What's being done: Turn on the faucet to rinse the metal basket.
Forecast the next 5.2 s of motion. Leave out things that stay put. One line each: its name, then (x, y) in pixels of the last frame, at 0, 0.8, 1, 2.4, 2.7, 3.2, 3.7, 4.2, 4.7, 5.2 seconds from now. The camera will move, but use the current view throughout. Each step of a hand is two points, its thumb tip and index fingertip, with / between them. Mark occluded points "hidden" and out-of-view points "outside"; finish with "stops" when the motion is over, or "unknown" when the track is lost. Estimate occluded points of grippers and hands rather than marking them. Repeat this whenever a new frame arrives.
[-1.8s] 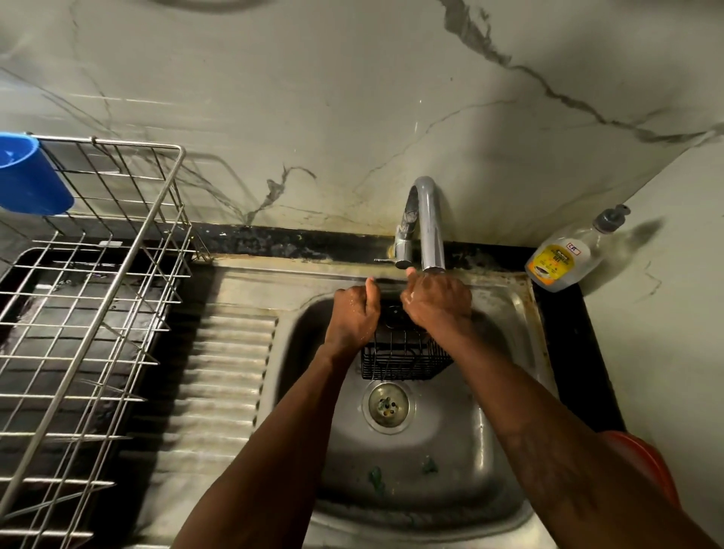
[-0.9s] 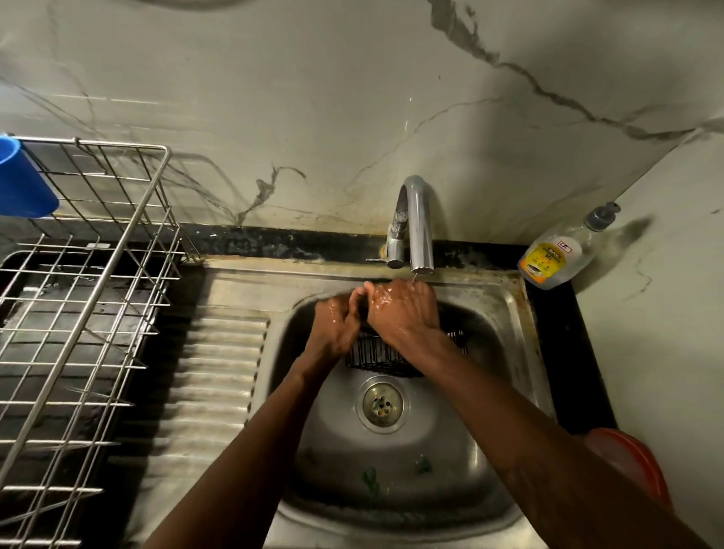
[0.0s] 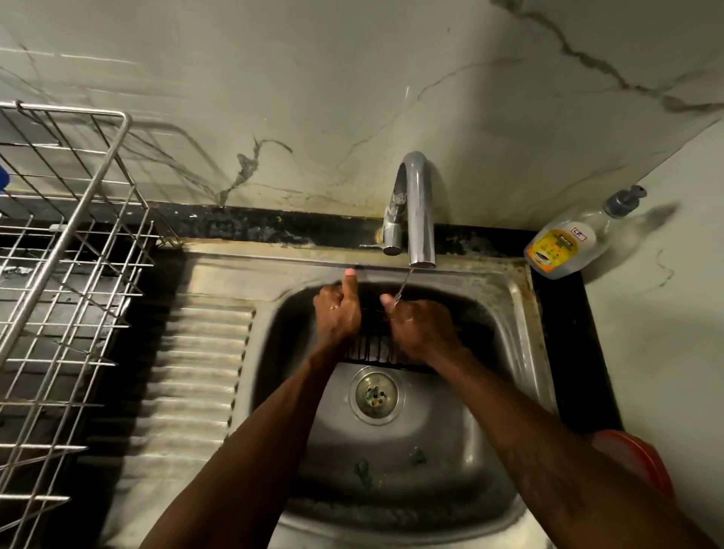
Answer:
black wire basket: (402, 337) (399, 339) (404, 343) (388, 345) (411, 341) (390, 334) (401, 326) (412, 327) (400, 330) (399, 326)
left hand: (351, 269)/(360, 289) (334, 277)/(342, 288) (332, 282)/(328, 292) (328, 283)/(328, 298) (346, 273)/(348, 294) (333, 280)/(342, 308) (358, 278)/(368, 295) (353, 256)/(366, 286) (354, 259)/(366, 293) (348, 263)/(360, 291)
right hand: (398, 290)/(402, 320) (374, 290)/(379, 322) (347, 306)/(356, 321) (413, 297)/(435, 334) (346, 315)/(355, 314) (392, 307)/(426, 310) (393, 269)/(401, 300) (366, 281)/(382, 306) (365, 280)/(388, 301) (362, 297)/(368, 295)

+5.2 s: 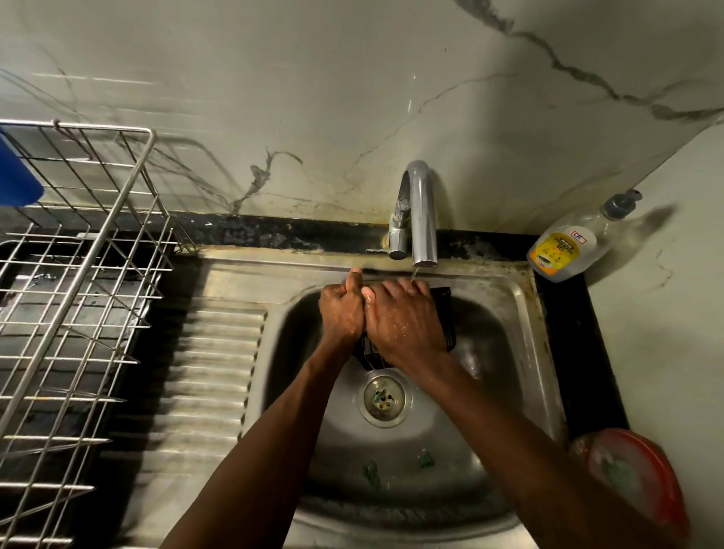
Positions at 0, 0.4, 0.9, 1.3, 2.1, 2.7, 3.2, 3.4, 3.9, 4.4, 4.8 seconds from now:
black wire basket: (405, 326) (410, 332) (405, 331) (382, 328) (401, 354) (398, 343) (385, 343) (380, 337) (386, 341) stops
left hand: (356, 266)/(367, 293) (368, 267)/(380, 300) (374, 272)/(381, 288) (335, 277)/(351, 301) (351, 290)/(348, 322) (345, 286)/(335, 315) (334, 276)/(318, 308) (338, 271)/(329, 302) (335, 272)/(327, 305) (329, 281)/(325, 302) (329, 281)/(322, 307)
right hand: (369, 298)/(375, 297) (391, 270)/(404, 294) (393, 274)/(416, 298) (392, 260)/(411, 301) (391, 280)/(384, 300) (393, 298)/(418, 297) (428, 301)/(427, 329) (416, 302)/(420, 318) (421, 297)/(414, 318) (373, 282)/(403, 290) (399, 299)/(410, 313)

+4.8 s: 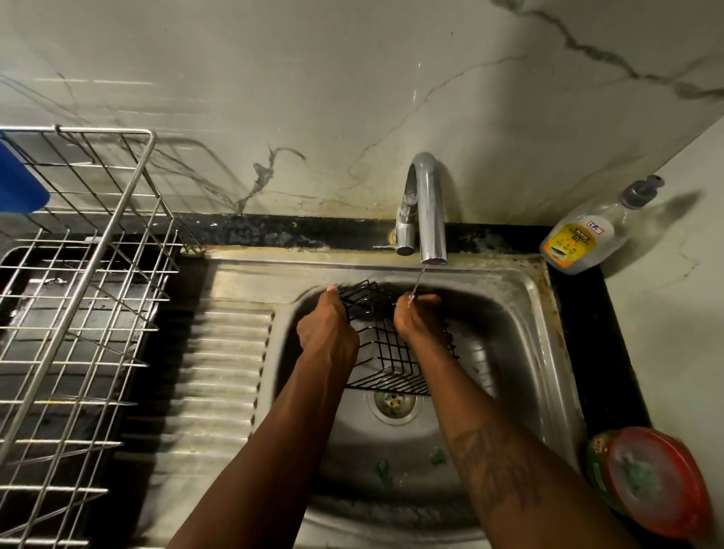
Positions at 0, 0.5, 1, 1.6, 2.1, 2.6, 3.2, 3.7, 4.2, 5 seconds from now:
left hand: (336, 279)/(329, 305) (351, 265)/(342, 297) (341, 279)/(333, 307) (328, 284)/(324, 282) (333, 265)/(334, 296) (341, 273)/(340, 309) (353, 261)/(360, 306) (369, 276)/(364, 315) (373, 293)/(364, 328) (364, 294)/(356, 327)
right hand: (408, 295)/(418, 309) (422, 275)/(422, 308) (413, 279)/(412, 303) (388, 297)/(409, 311) (394, 290)/(407, 308) (411, 288)/(409, 303) (428, 290)/(420, 278) (423, 288)/(417, 304) (429, 301)/(421, 325) (427, 312)/(429, 321)

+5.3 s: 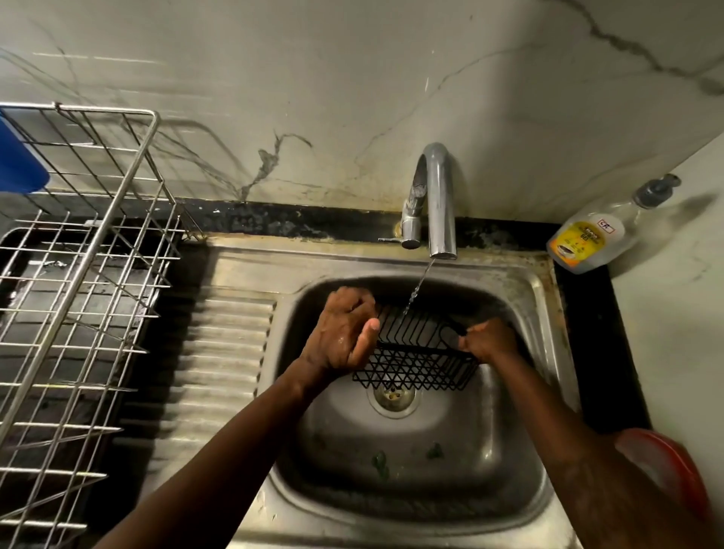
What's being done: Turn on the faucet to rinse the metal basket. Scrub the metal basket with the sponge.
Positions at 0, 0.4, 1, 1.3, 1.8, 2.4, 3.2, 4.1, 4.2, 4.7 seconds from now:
black wire basket: (414, 351) (401, 343) (406, 354) (409, 356) (396, 361) (415, 374) (415, 374) (408, 356) (413, 359) (403, 362)
small green sponge: (641, 478) (641, 478) (641, 478) (641, 478) (641, 478) (641, 478) (664, 473) (401, 341) (401, 341) (376, 337)
chrome faucet handle: (389, 240) (389, 240) (389, 240) (390, 242) (413, 236) stops
small white scrap of label: hidden (456, 340) (478, 349) (471, 353) (448, 348) (514, 385) hidden hidden hidden hidden
left hand: (375, 314)/(372, 324) (346, 315)/(334, 291) (355, 299)/(357, 275) (400, 254)/(407, 251) (412, 277)/(415, 234) (513, 360)/(523, 354) (602, 449)/(600, 442) (348, 351)/(347, 359) (352, 345)/(352, 356) (340, 317)/(351, 346)
right hand: (462, 343)/(467, 344) (469, 352)/(466, 350) (471, 360)/(480, 342) (461, 359)/(472, 340) (445, 347)/(452, 326) (520, 392)/(521, 368) (637, 467)/(653, 457) (397, 347)/(403, 336) (397, 344)/(401, 334) (381, 339)/(377, 335)

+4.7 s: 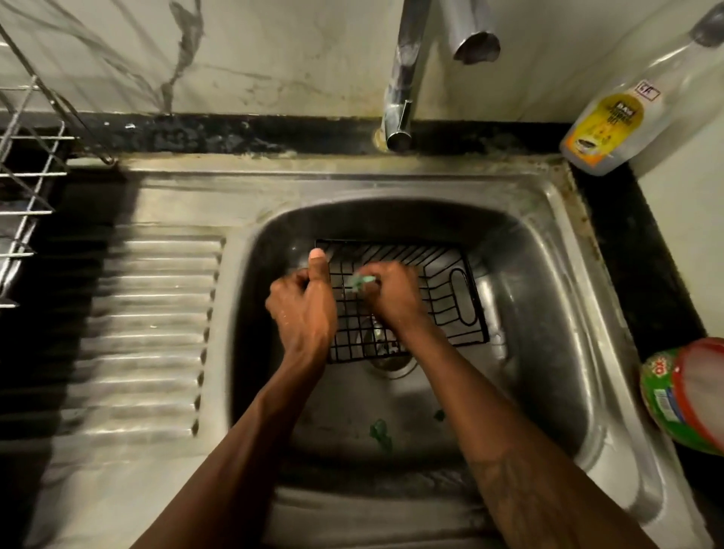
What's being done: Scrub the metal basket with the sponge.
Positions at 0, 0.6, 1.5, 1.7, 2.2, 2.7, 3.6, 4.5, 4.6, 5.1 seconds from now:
small green sponge: (362, 282) (353, 270) (406, 279) (347, 268) (343, 273) (339, 291) (352, 292) (361, 317) (361, 318) (373, 328)
left hand: (314, 248)/(331, 288) (313, 244)/(331, 286) (321, 243)/(333, 286) (327, 240)/(335, 284) (327, 243)/(334, 283) (323, 244)/(327, 276) (330, 244)/(325, 276) (307, 268)/(313, 292) (306, 269)/(310, 290) (313, 268)/(323, 297)
right hand: (368, 284)/(363, 281) (372, 276)/(372, 284) (403, 277)/(402, 281) (351, 268)/(341, 271) (341, 284)/(330, 286) (342, 294)/(333, 288) (355, 294)/(350, 292) (369, 325)/(351, 302) (368, 312)/(357, 309) (385, 327)/(374, 322)

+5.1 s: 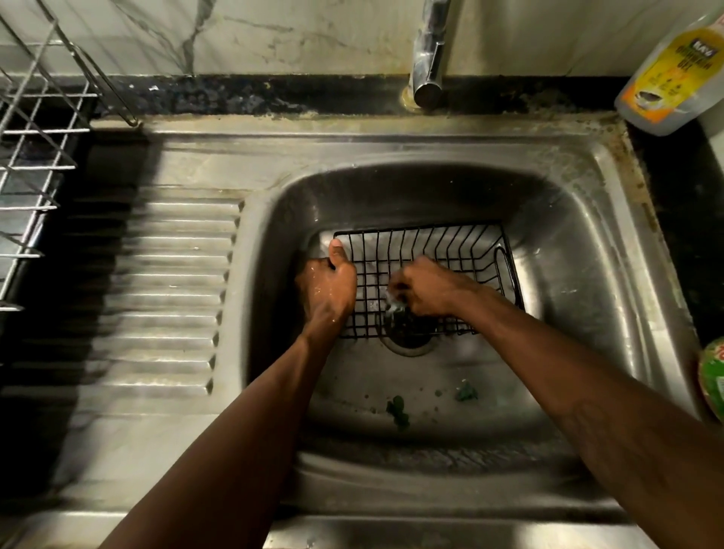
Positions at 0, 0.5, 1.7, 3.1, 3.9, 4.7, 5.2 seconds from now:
black wire basket: (425, 282) (425, 282) (426, 283) (438, 280) (429, 281) (443, 283) (452, 284)
small green sponge: (394, 302) (403, 316) (449, 260) (387, 227) (493, 213) (395, 229) (365, 250)
left hand: (333, 236)/(343, 268) (334, 237)/(346, 274) (336, 240)/(346, 274) (341, 242)/(356, 280) (344, 240)/(366, 280) unknown
right hand: (406, 302)/(395, 296) (413, 318)/(401, 310) (463, 267)/(453, 266) (408, 234)/(400, 214) (498, 230)/(499, 209) (391, 246)/(379, 237) (360, 259)/(365, 265)

